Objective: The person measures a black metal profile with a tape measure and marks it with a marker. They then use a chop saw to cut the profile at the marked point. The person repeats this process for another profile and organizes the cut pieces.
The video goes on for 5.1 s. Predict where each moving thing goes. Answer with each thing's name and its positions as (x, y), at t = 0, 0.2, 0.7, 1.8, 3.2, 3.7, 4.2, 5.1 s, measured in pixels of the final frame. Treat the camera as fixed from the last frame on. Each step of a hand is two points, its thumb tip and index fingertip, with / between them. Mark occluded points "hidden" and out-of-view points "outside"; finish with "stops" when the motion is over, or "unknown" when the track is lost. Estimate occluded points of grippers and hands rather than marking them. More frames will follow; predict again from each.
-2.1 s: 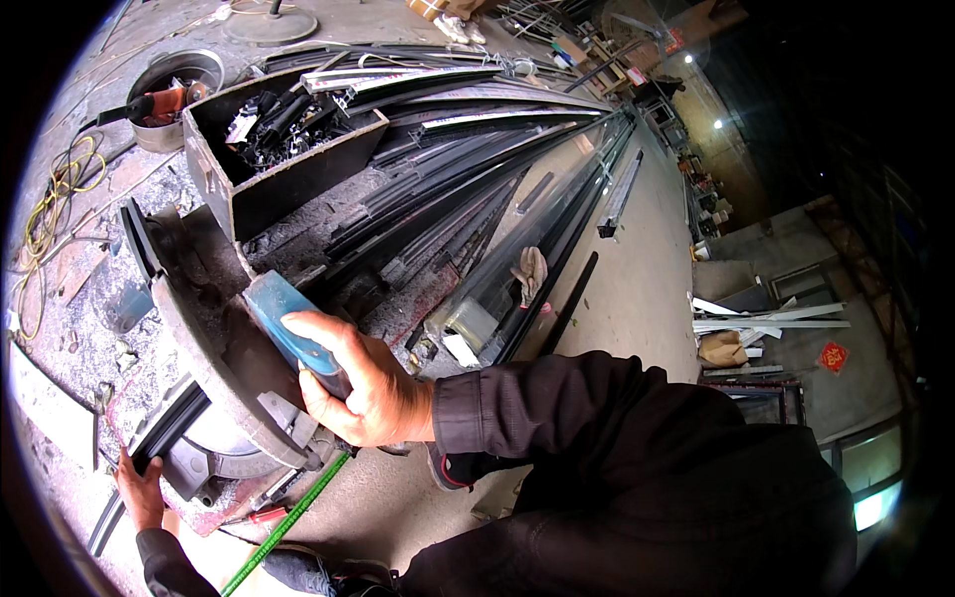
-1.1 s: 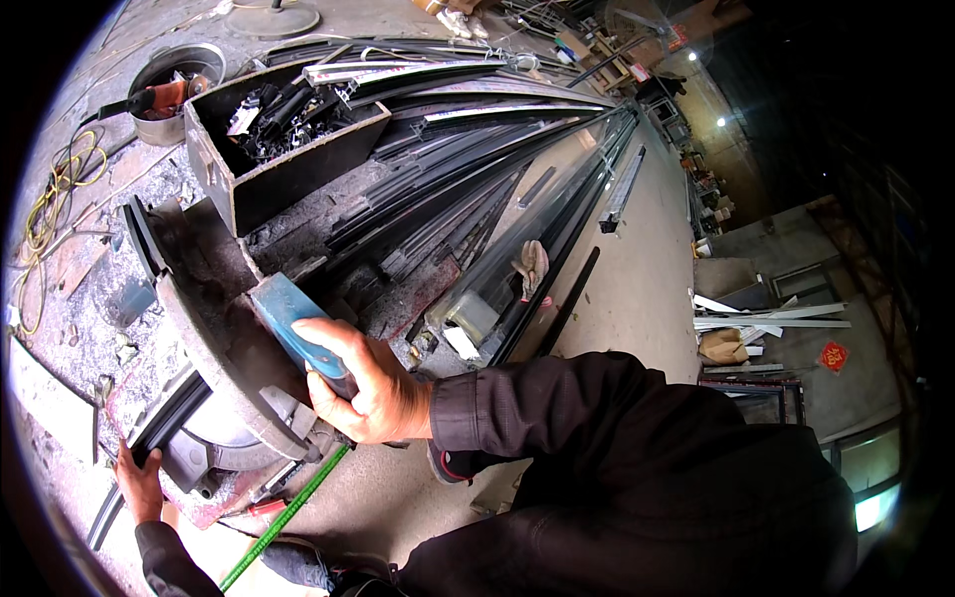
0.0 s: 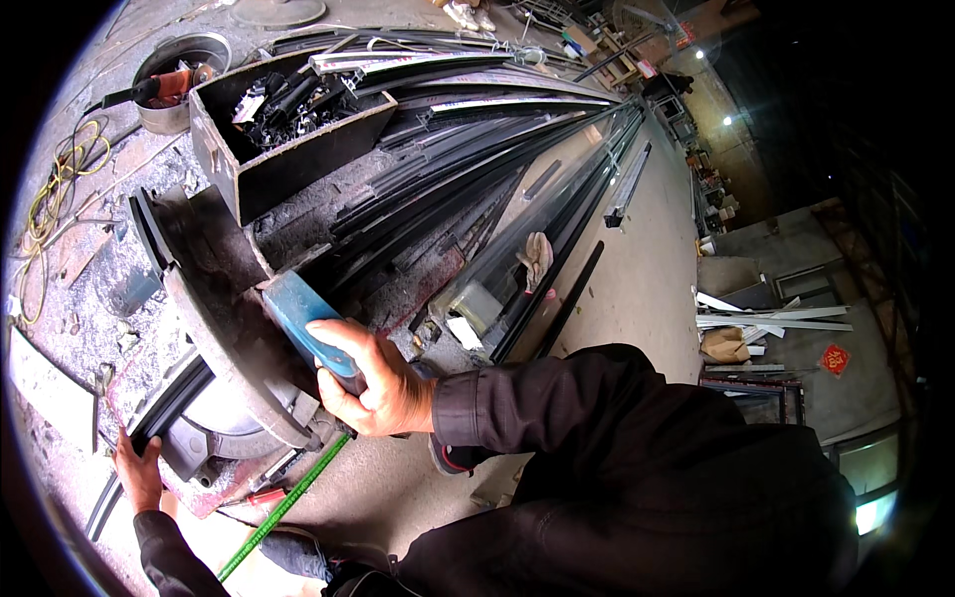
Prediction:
chop saw with blue handle: (243, 340) (246, 342) (249, 346) (207, 259) (255, 262) stops
short black metal profile: (136, 449) (136, 449) (136, 449) (183, 552) outside outside outside outside
left hand: (151, 444)/(122, 426) (150, 443)/(121, 427) (150, 441)/(122, 425) (187, 561)/(172, 560) outside/(263, 595) outside/(263, 591) outside outside
right hand: (325, 375)/(321, 321) (325, 376)/(322, 324) (329, 384)/(325, 336) (184, 118)/(223, 53) (415, 522)/(411, 491) (410, 530)/(385, 491) (419, 542)/(398, 495) (428, 540)/(394, 500)

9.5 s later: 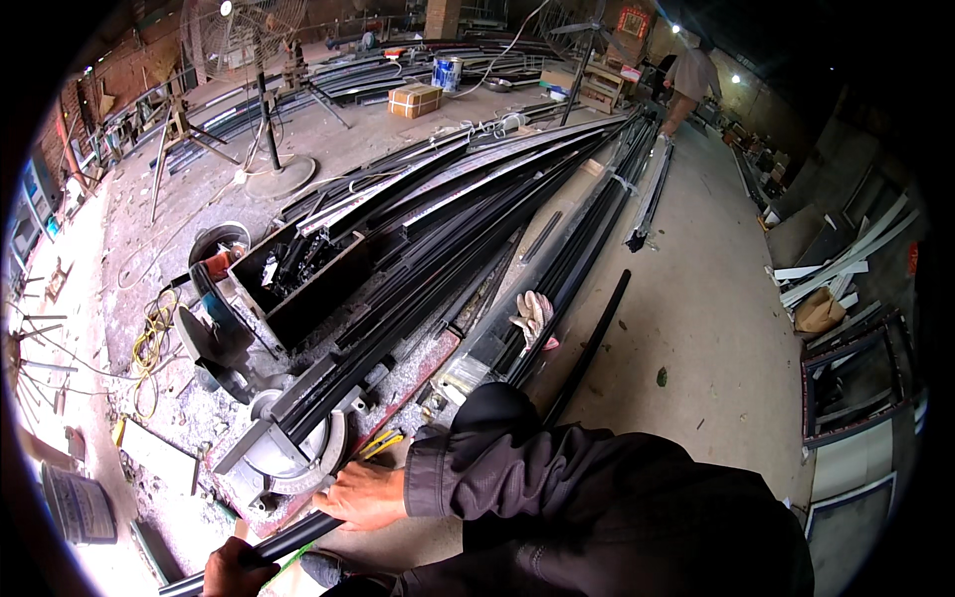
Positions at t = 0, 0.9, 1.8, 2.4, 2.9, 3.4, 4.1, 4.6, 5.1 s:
short black metal profile: (255, 555) (248, 544) (155, 529) (200, 591) hidden outside hidden (161, 591) (164, 585)
tape measure with green blade: (293, 558) (293, 558) (293, 558) (293, 558) (293, 558) (293, 558) (309, 506) (322, 502) (267, 565)
left hand: (273, 567)/(255, 555) (264, 553)/(237, 539) (228, 550)/(240, 562) (230, 575)/(264, 574) unknown
right hand: (341, 530)/(335, 496) (348, 505)/(342, 484) (293, 513)/(297, 500) (314, 536)/(304, 521) (311, 481)/(298, 472) (365, 496)/(361, 486) (379, 474)/(368, 452) (397, 489)/(382, 471) (361, 507)/(349, 484)

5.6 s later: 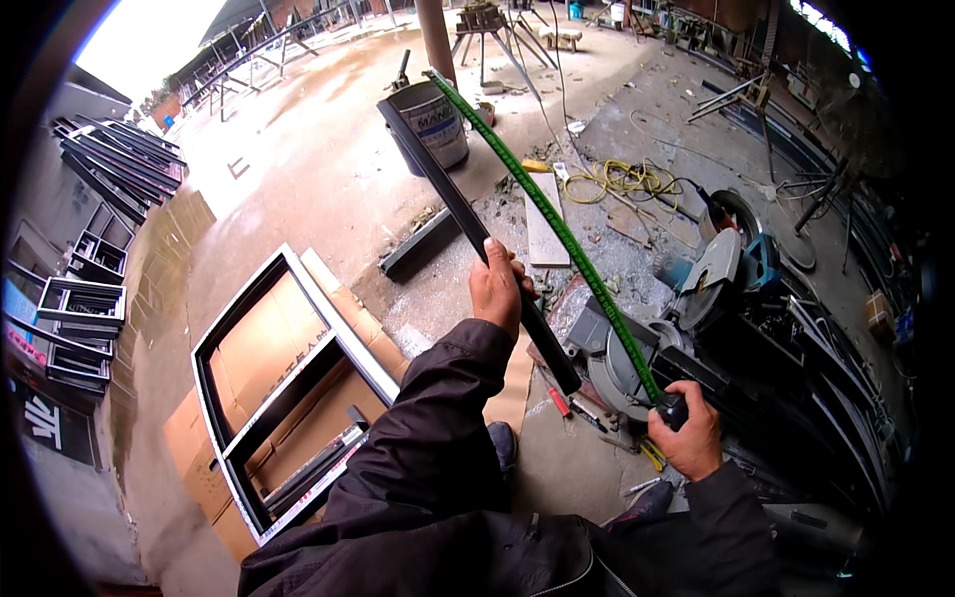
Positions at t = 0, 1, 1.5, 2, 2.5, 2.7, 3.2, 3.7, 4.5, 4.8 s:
short black metal profile: (480, 239) (508, 243) (514, 250) (497, 254) (509, 272) (512, 273) (514, 275) (512, 278) (516, 267) (509, 260)
tape measure with green blade: (671, 409) (660, 424) (664, 425) (672, 428) (677, 425) (678, 425) (676, 425) (675, 425) (660, 427) (652, 426)
left hand: (491, 238)/(511, 258) (520, 252)/(543, 274) (509, 245)/(538, 269) (485, 238)/(523, 243) (499, 230)/(518, 236) (510, 229)/(521, 235) (513, 229)/(522, 238) (519, 239)/(520, 240) (515, 232)/(536, 245) (506, 234)/(523, 245)
right hand: (655, 414)/(673, 392) (648, 429)/(664, 404) (653, 430)/(667, 403) (663, 431)/(677, 402) (673, 433)/(682, 399) (675, 429)/(683, 398) (674, 429)/(682, 398) (669, 426)/(679, 399) (642, 437)/(657, 406) (636, 429)/(642, 417)

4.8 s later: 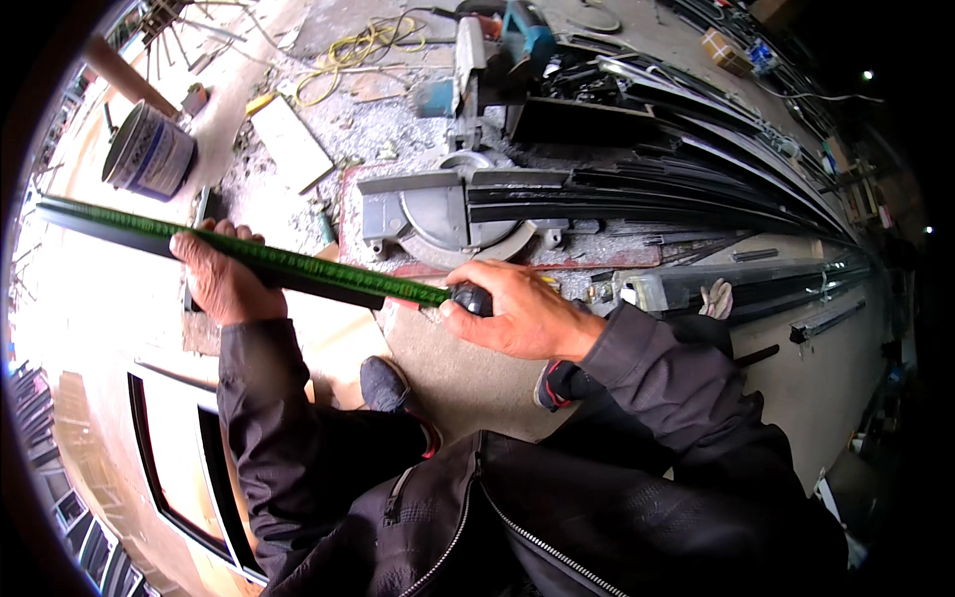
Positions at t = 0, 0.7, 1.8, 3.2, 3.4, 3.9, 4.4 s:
short black metal profile: (201, 251) (252, 242) (357, 309) (612, 41) (612, 41) hidden hidden
tape measure with green blade: (472, 300) (466, 284) (488, 314) (513, 307) stops
left hand: (182, 231)/(217, 217) (228, 220)/(263, 221) (339, 317)/(348, 325) (482, 370)/(459, 365) (621, 271)/(600, 274) unknown
right hand: (453, 315)/(463, 289) (445, 295)/(464, 283) (478, 339)/(482, 318) (670, 399)/(668, 397) (702, 437)/(691, 439) (664, 503)/(643, 510) (692, 543)/(672, 546)

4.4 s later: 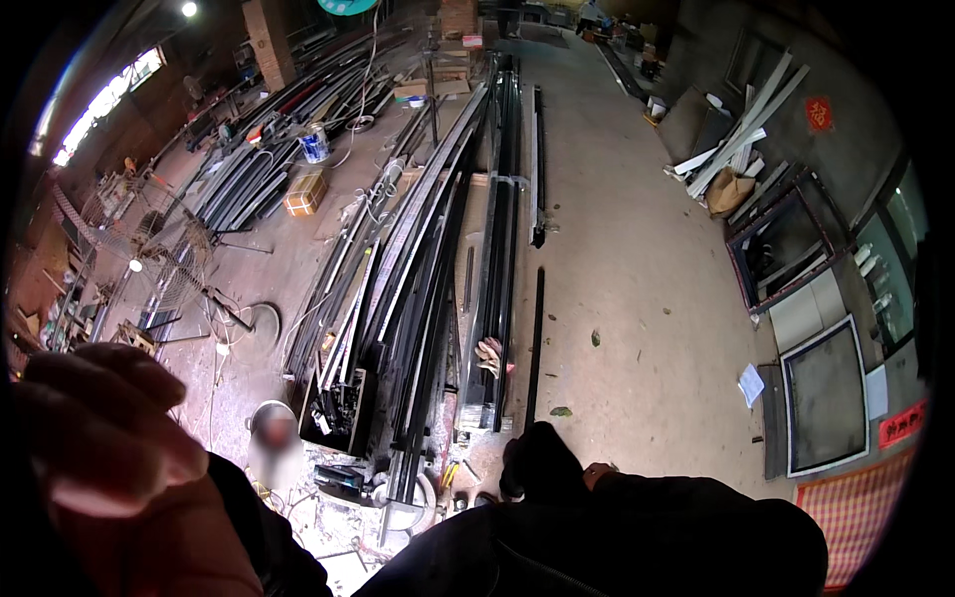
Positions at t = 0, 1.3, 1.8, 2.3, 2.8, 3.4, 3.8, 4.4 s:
left hand: outside/(85, 460) (651, 43)/(647, 37) (625, 25)/(625, 24) (627, 30)/(628, 30) (580, 65)/(579, 64) (547, 119)/(549, 123) (551, 113)/(554, 117) (527, 97)/(530, 100)
right hand: (581, 473)/(585, 475) (678, 333)/(675, 341) (663, 276)/(661, 280) (662, 210)/(662, 213) (638, 157)/(638, 161) (619, 131)/(620, 133) (593, 95)/(594, 97) (585, 96)/(586, 98)

